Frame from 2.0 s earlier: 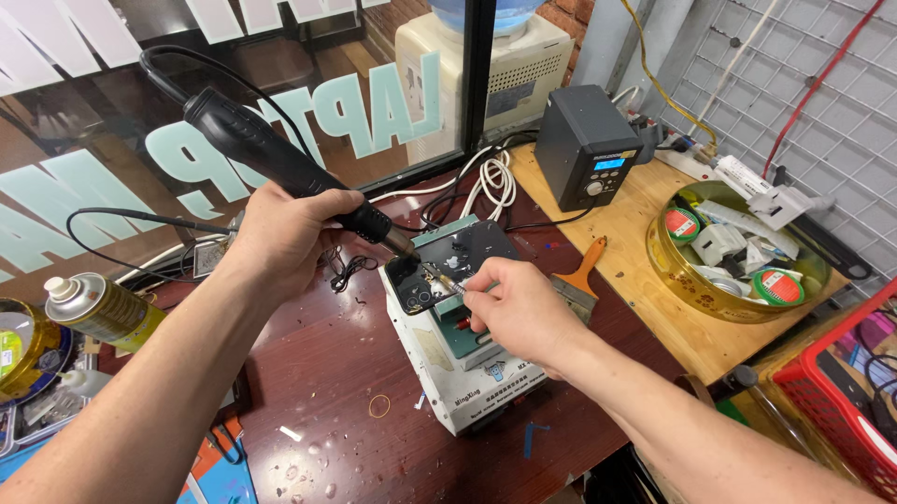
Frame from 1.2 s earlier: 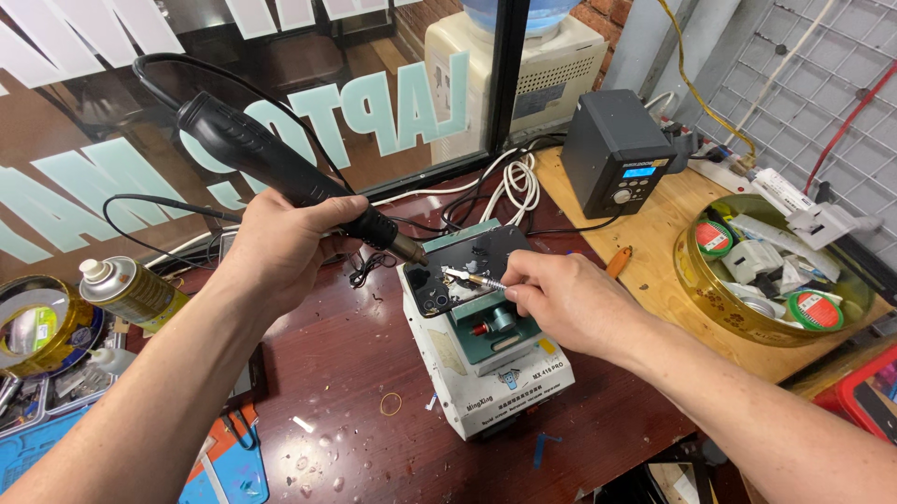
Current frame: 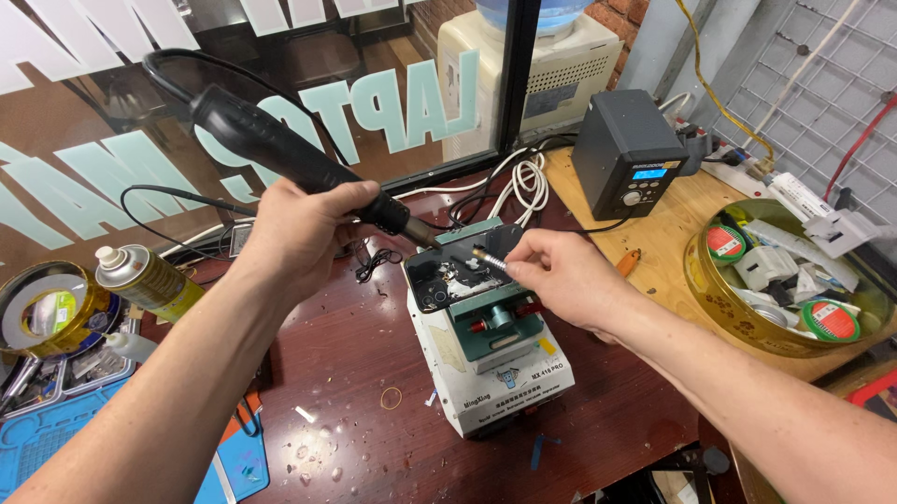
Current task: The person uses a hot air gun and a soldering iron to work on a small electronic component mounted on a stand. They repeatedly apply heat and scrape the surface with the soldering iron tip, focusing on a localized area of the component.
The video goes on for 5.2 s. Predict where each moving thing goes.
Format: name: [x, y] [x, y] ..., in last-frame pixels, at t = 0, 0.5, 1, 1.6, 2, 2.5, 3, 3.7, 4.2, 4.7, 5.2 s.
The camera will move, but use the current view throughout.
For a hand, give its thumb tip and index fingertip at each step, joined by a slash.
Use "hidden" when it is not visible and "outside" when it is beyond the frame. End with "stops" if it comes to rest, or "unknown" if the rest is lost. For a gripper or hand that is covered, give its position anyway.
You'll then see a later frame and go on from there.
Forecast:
black hot air gun: [306, 167] [291, 182] [313, 177] [281, 174] [310, 182] [315, 181] [298, 182] [297, 188] [299, 188] [297, 188] [304, 190]
thin metal scraping tool: [498, 263] [480, 281] [479, 278] [489, 274] [493, 279] [492, 282] [494, 288] [492, 288] [497, 264] [489, 280] [488, 262]
left hand: [369, 189]/[361, 194] [356, 206]/[344, 207] [378, 208]/[367, 211] [347, 195]/[337, 194] [371, 209]/[366, 207] [377, 209]/[373, 205] [363, 210]/[353, 213] [366, 214]/[354, 218] [368, 215]/[354, 221] [363, 213]/[352, 217] [368, 217]/[359, 221]
right hand: [507, 269]/[507, 272] [503, 293]/[508, 287] [503, 288]/[510, 289] [509, 284]/[516, 278] [520, 287]/[526, 287] [513, 293]/[520, 291] [521, 300]/[530, 296] [515, 296]/[524, 292] [516, 275]/[523, 276] [511, 289]/[518, 285] [507, 264]/[513, 259]

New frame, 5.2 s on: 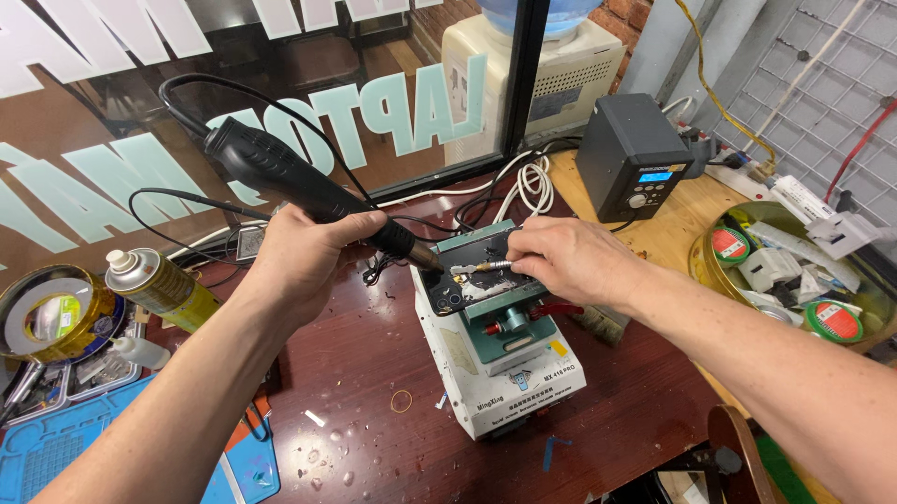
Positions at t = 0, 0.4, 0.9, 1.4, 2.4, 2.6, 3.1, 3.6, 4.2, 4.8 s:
black hot air gun: [317, 193] [318, 195] [292, 185] [329, 168] [332, 164] [330, 163] [333, 169] [325, 160] [337, 165] [331, 161]
thin metal scraping tool: [498, 265] [494, 277] [490, 298] [474, 300] [477, 297] [480, 297] [479, 299] [492, 297] [478, 295] [480, 293]
left hand: [380, 219]/[370, 224] [381, 221]/[369, 225] [358, 200]/[348, 196] [387, 195]/[384, 189] [387, 199]/[385, 189] [387, 198]/[388, 192] [389, 197]/[386, 188] [386, 191]/[381, 186] [395, 194]/[392, 187] [391, 194]/[387, 190]
right hand: [517, 266]/[522, 261] [511, 280]/[514, 287] [505, 321]/[504, 308] [485, 322]/[483, 316] [486, 320]/[488, 317] [495, 320]/[495, 314] [489, 315]/[490, 310] [500, 311]/[506, 302] [487, 316]/[491, 320] [488, 310]/[489, 314]

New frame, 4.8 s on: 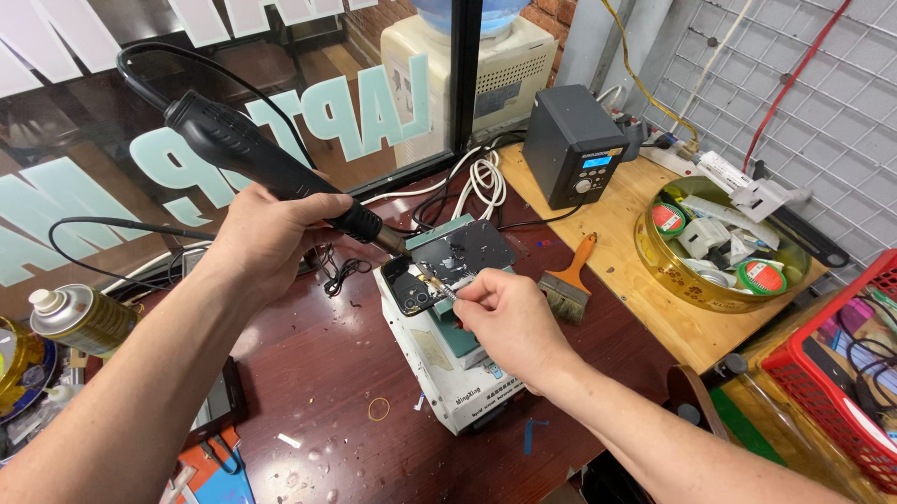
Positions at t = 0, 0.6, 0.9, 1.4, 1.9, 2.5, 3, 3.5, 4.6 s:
black hot air gun: [278, 171] [283, 170] [284, 172] [286, 174] [255, 175] [277, 176] [281, 177] [266, 178] [278, 179]
left hand: [344, 200]/[340, 196] [346, 199]/[343, 198] [345, 202]/[342, 201] [347, 202]/[349, 206] [322, 199]/[315, 191] [345, 217]/[341, 200] [353, 220]/[351, 210] [334, 214]/[333, 205] [346, 213]/[347, 204]

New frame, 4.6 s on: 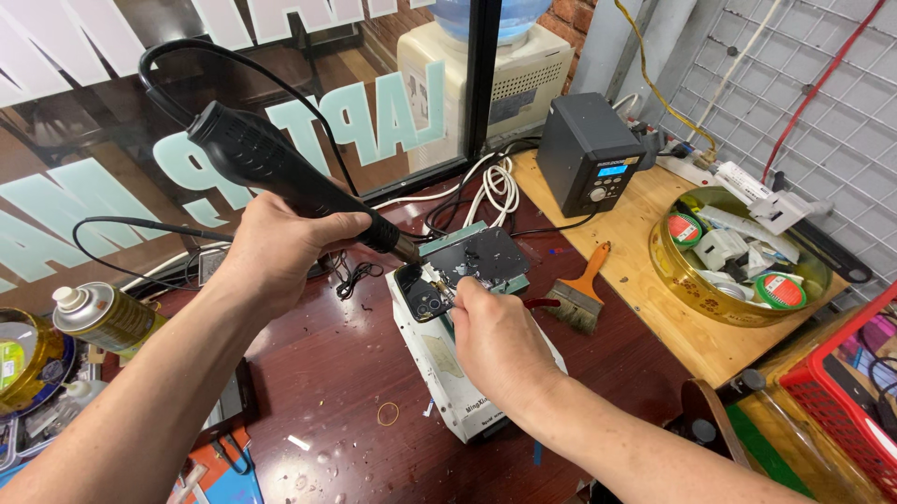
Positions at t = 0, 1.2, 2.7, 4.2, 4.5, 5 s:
black hot air gun: [296, 183] [289, 183] [280, 189] [240, 238] [247, 236] [249, 234]
thin metal scraping tool: [448, 293] [449, 289] [455, 289] [441, 275] [442, 280] [444, 269]
left hand: [361, 218]/[362, 209] [350, 211]/[348, 199] [344, 217]/[343, 206] [312, 246]/[283, 242] [314, 247]/[285, 242] [321, 247]/[298, 241]
right hand: [453, 310]/[460, 317] [463, 304]/[466, 307] [468, 301]/[475, 306] [462, 278]/[464, 271] [459, 281]/[462, 277] [463, 270]/[475, 262]

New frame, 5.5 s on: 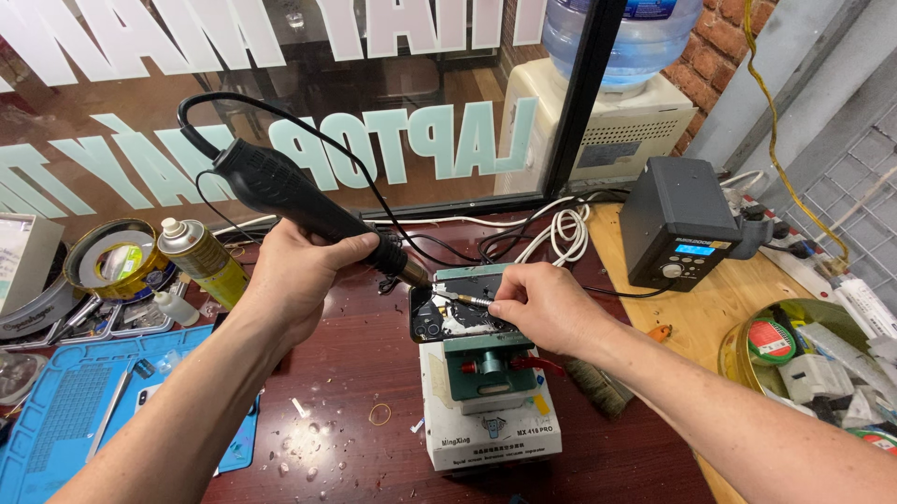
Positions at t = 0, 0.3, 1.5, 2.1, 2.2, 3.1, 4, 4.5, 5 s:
black hot air gun: [315, 211] [315, 210] [310, 211] [302, 217] [298, 219] [305, 222] [298, 222] [302, 225] [308, 222]
left hand: [370, 240]/[349, 229] [370, 239]/[349, 226] [365, 239]/[346, 228] [358, 242]/[339, 229] [355, 244]/[335, 232] [362, 248]/[343, 238] [356, 249]/[334, 239] [358, 249]/[335, 236] [364, 248]/[341, 236]

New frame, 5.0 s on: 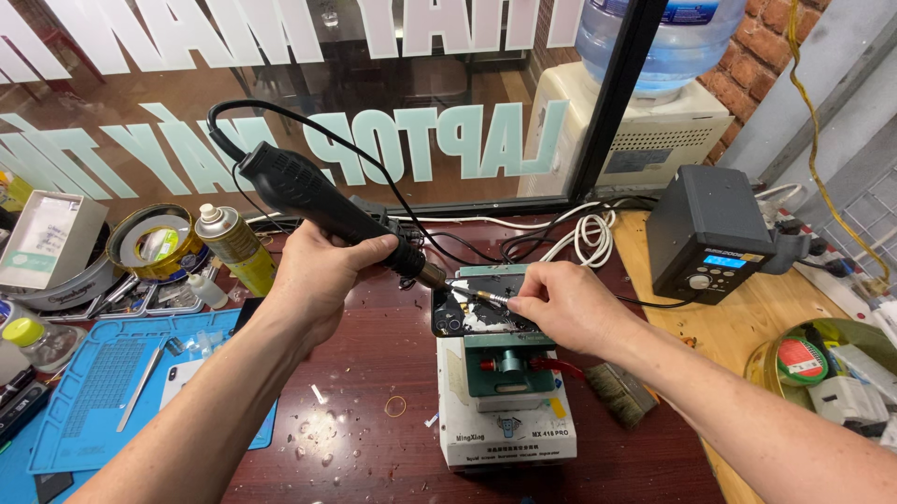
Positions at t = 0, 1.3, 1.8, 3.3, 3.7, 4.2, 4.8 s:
black hot air gun: [336, 214] [331, 217] [330, 220] [327, 209] [329, 209] [331, 213] [295, 223]
left hand: [389, 242]/[367, 229] [386, 243]/[365, 228] [383, 243]/[364, 229] [380, 232]/[357, 217] [382, 232]/[362, 217] [382, 235]/[363, 223] [344, 234]/[325, 223]
right hand: [512, 305]/[532, 308] [506, 310]/[523, 317] [504, 308]/[523, 314] [516, 301]/[536, 302] [517, 291]/[537, 289] [515, 285]/[534, 281] [518, 290]/[523, 281]

